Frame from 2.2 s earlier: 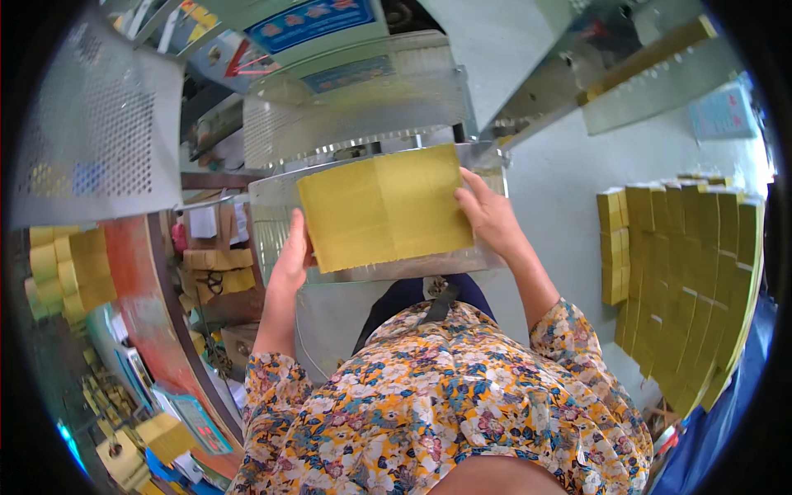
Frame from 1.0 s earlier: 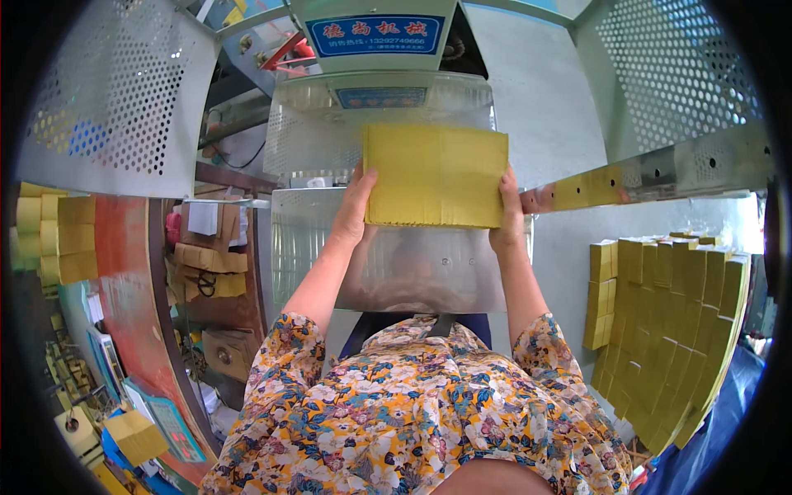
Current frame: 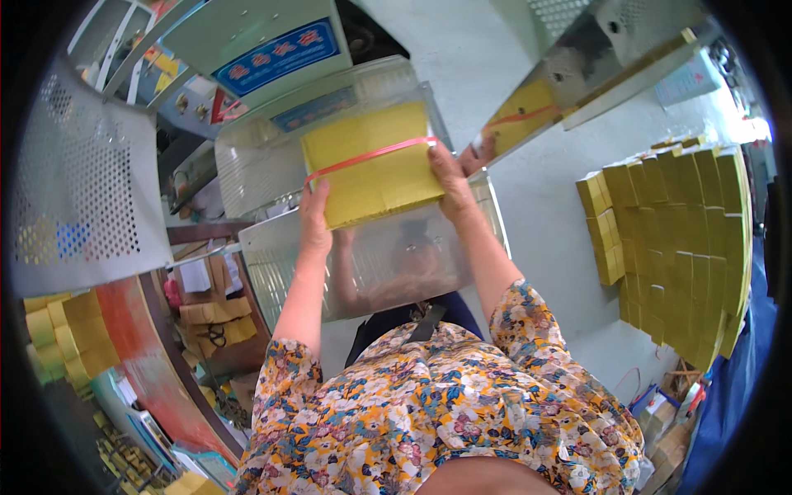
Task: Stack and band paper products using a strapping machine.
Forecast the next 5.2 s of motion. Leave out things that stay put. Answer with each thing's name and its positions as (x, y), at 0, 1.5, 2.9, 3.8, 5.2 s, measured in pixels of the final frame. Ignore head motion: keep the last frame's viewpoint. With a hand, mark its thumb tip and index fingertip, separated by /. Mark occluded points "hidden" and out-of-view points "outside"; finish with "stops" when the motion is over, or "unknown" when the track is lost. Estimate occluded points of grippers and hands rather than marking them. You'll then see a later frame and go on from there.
yellow paper stack: (372, 165) (364, 225) (615, 334) (604, 297) (604, 287)
left hand: (320, 185)/(324, 170) (288, 232)/(310, 221) (638, 318)/(628, 314) (611, 291)/(605, 286) (716, 332)/(713, 336)
right hand: (433, 148)/(422, 136) (432, 200)/(428, 204) (627, 362)/(622, 351) (613, 319)/(608, 314) (600, 334)/(600, 333)

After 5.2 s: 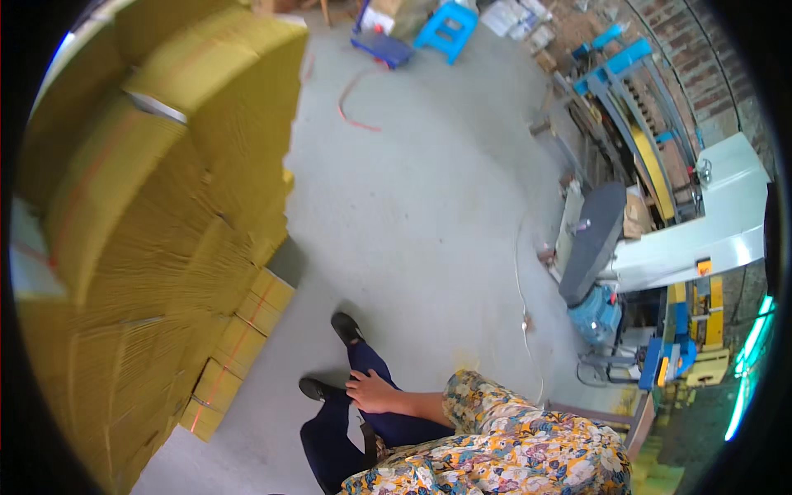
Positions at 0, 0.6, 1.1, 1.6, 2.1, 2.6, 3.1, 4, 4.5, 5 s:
right hand: (358, 405)/(354, 395) (380, 400)/(374, 397) (368, 419)/(366, 414) (462, 489)/(458, 487) outside outside outside stops

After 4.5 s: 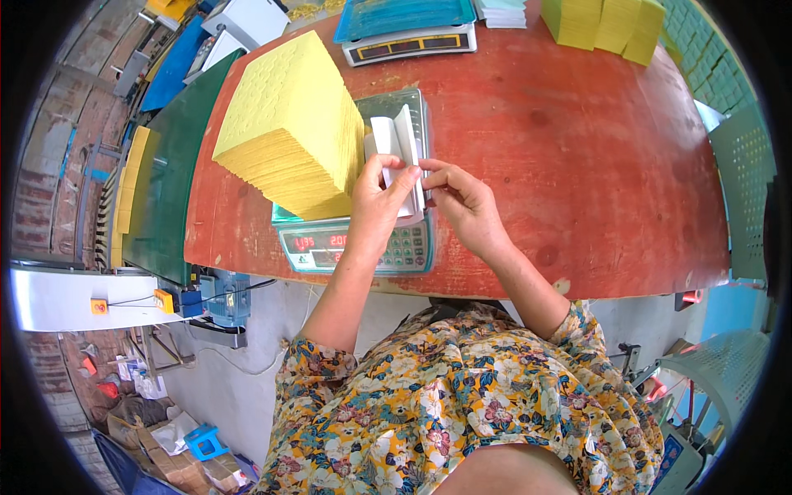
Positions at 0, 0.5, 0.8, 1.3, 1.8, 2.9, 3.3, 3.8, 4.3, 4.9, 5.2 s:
yellow paper stack: (570, 22) (570, 22) (570, 22) (570, 22) (570, 22) (570, 22) outside (596, 40) (592, 124) (604, 112) (625, 261)
white paper sheet: (386, 146) (383, 155) (384, 146) (496, 176) outside outside outside (542, 7) (598, 95) (627, 202) (631, 238)
white paper sheet: (408, 151) (420, 172) (417, 156) (544, 142) (623, 155) (613, 181) (614, 186) (619, 163) (595, 187) (611, 170) (642, 328)
left hand: (414, 169)/(404, 168) (402, 179)/(403, 185) (399, 180)/(403, 176) (457, 204)/(461, 189) outside outside outside outside/(563, 4) (619, 80)/(621, 73) (592, 94)/(597, 107) (628, 237)/(631, 246)
right hand: (437, 191)/(430, 187) (467, 166)/(464, 154) (414, 168)/(427, 157) (563, 156)/(559, 163) (638, 166)/(644, 179) (631, 191)/(635, 192) (632, 197)/(635, 190) (637, 175)/(632, 170) (601, 194)/(590, 185) (622, 193)/(616, 186) (641, 344)/(640, 336)

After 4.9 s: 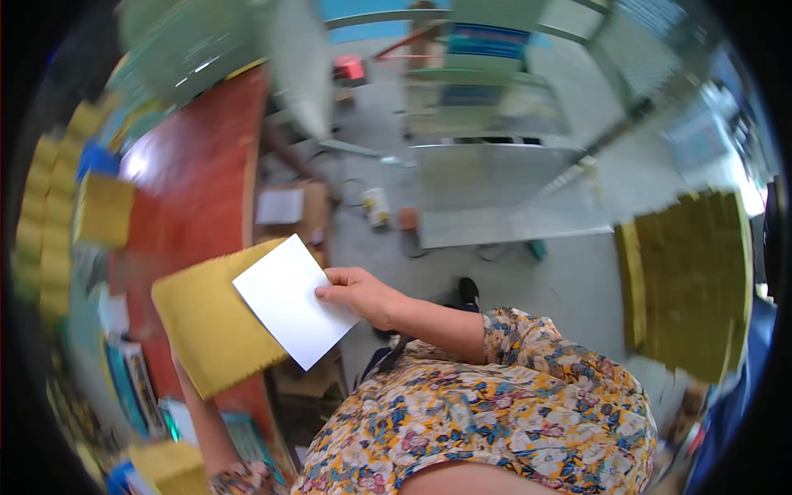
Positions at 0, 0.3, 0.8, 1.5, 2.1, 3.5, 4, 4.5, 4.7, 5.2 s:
yellow paper stack: (220, 319) (419, 222) (505, 206) (514, 209) (522, 206) (521, 179) (532, 165) stops
white paper sheet: (338, 281) (387, 243) (439, 203) (459, 177) hidden hidden hidden hidden hidden hidden
white paper sheet: (297, 301) (510, 206) (568, 194) (563, 207) hidden hidden hidden hidden hidden hidden
left hand: (207, 297)/(222, 283) (388, 226)/(399, 215) (445, 195)/(458, 193) (460, 177)/(471, 183) (467, 179)/(471, 181) (478, 181)/(481, 175) (491, 168)/(485, 156) (486, 170)/(481, 158) (493, 172)/(487, 159) (490, 162)/(488, 153)
right hand: (326, 284)/(318, 285) (531, 207)/(520, 204) (577, 201)/(563, 201) (565, 215)/(561, 204) (585, 193)/(571, 192) (574, 173)/(570, 168) (594, 178)/(594, 178) (572, 155)/(578, 123) (564, 149)/(568, 116) (579, 139)/(582, 113)

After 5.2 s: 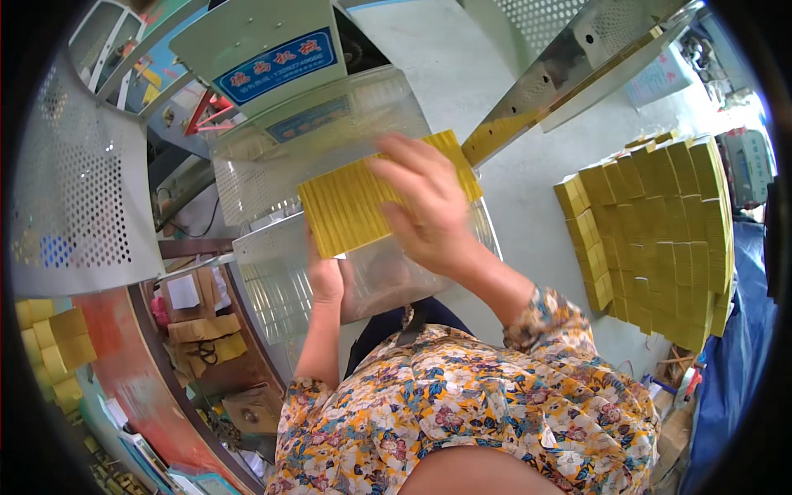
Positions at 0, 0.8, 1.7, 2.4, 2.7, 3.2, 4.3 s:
yellow paper stack: (381, 196) (381, 222) (372, 225) (372, 235) stops
white paper sheet: hidden hidden (301, 279) (281, 243) (282, 241) (284, 238) hidden
white paper sheet: hidden (463, 191) (445, 176) (440, 189) (441, 186) hidden hidden
left hand: (317, 233)/(321, 211) (316, 258)/(321, 242) (282, 245)/(305, 228) (288, 253)/(310, 244) (289, 245)/(311, 236) (287, 251)/(306, 244) (287, 252)/(300, 254)
right hand: (396, 204)/(387, 162) (450, 199)/(444, 190) (453, 191)/(440, 189) (451, 205)/(442, 209) (452, 203)/(449, 206) (454, 205)/(448, 212) (449, 211)/(440, 210)

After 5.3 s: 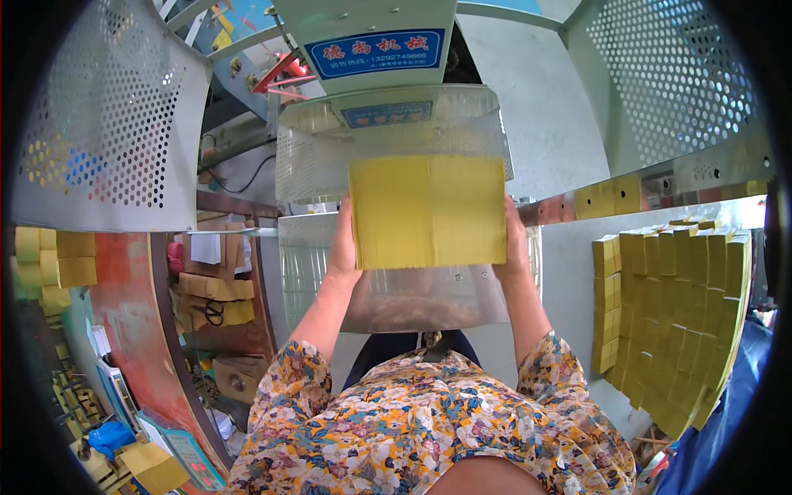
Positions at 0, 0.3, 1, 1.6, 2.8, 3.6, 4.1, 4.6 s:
yellow paper stack: (428, 212) (437, 187) (435, 194) (434, 191) (439, 204) (451, 200) (456, 199) (459, 201)
white paper sheet: hidden hidden hidden hidden hidden (384, 221) (398, 205) (397, 205)
left hand: (348, 197)/(374, 183) (361, 177)/(382, 167) (370, 193)/(384, 186) (356, 198)/(369, 184) (378, 209)/(379, 205) (381, 206)/(391, 195) (390, 197)/(391, 180) (392, 182)/(394, 163)
right hand: (505, 204)/(493, 186) (507, 179)/(491, 172) (510, 190)/(494, 169) (457, 181)/(453, 175) (513, 205)/(494, 193) (504, 218)/(509, 199) (504, 213)/(506, 196) (516, 210)/(513, 198)

